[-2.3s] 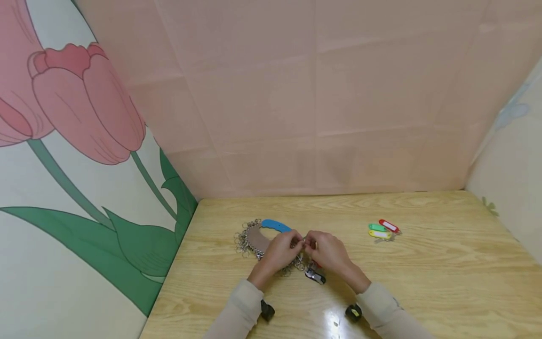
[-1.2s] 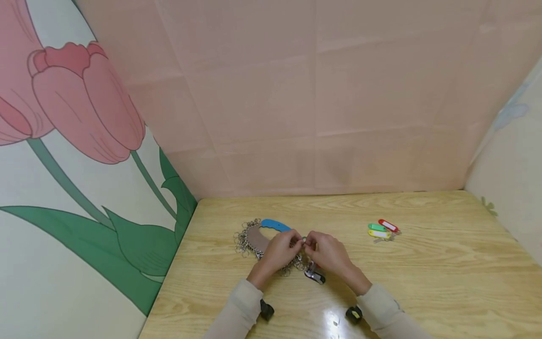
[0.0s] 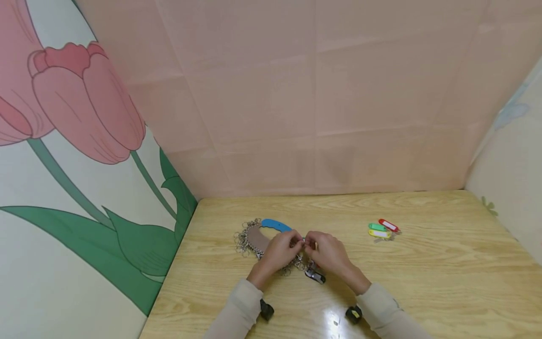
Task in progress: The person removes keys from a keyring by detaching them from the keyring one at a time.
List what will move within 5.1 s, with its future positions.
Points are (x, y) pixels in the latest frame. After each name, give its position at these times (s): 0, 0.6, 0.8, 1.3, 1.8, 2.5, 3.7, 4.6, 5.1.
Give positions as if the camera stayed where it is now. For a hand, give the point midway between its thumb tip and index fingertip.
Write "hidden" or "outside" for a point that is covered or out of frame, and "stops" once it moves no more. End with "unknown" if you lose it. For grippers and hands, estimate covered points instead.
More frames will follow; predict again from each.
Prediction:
key with dark green tag: hidden hidden hidden hidden (307, 250) (315, 248) (328, 239) (343, 234) (349, 232)
right hand: (317, 249) (317, 248) (317, 248) (320, 247) (322, 245) (329, 242) (343, 234) (359, 229) (364, 225)

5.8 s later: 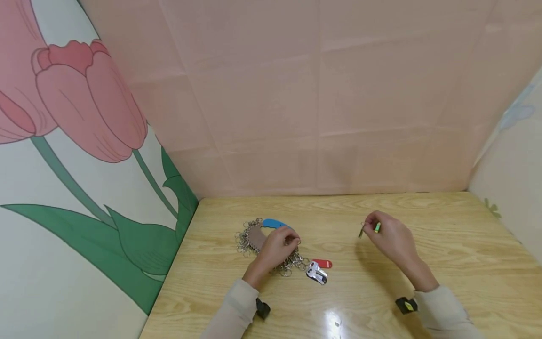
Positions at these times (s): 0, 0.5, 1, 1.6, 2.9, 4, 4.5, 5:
key with dark green tag: (362, 231) (370, 233) (375, 236) (376, 238) (383, 244) stops
right hand: (377, 225) (385, 226) (391, 230) (399, 236) (409, 241) (399, 240) (389, 241) (383, 243)

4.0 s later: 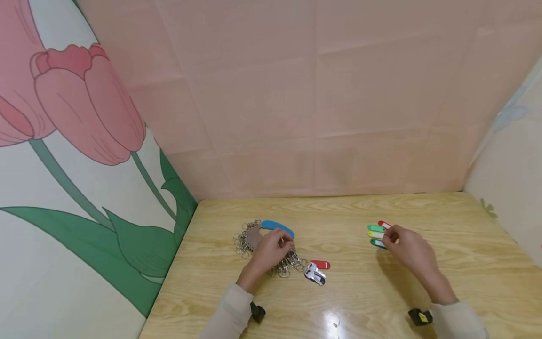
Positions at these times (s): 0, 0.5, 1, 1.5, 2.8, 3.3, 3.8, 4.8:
left hand: (302, 242) (304, 244) (306, 246) (309, 249) (314, 257) (315, 259) stops
right hand: (396, 240) (387, 241) (380, 243) (371, 245) (345, 257) (335, 261) (328, 264) (320, 267)

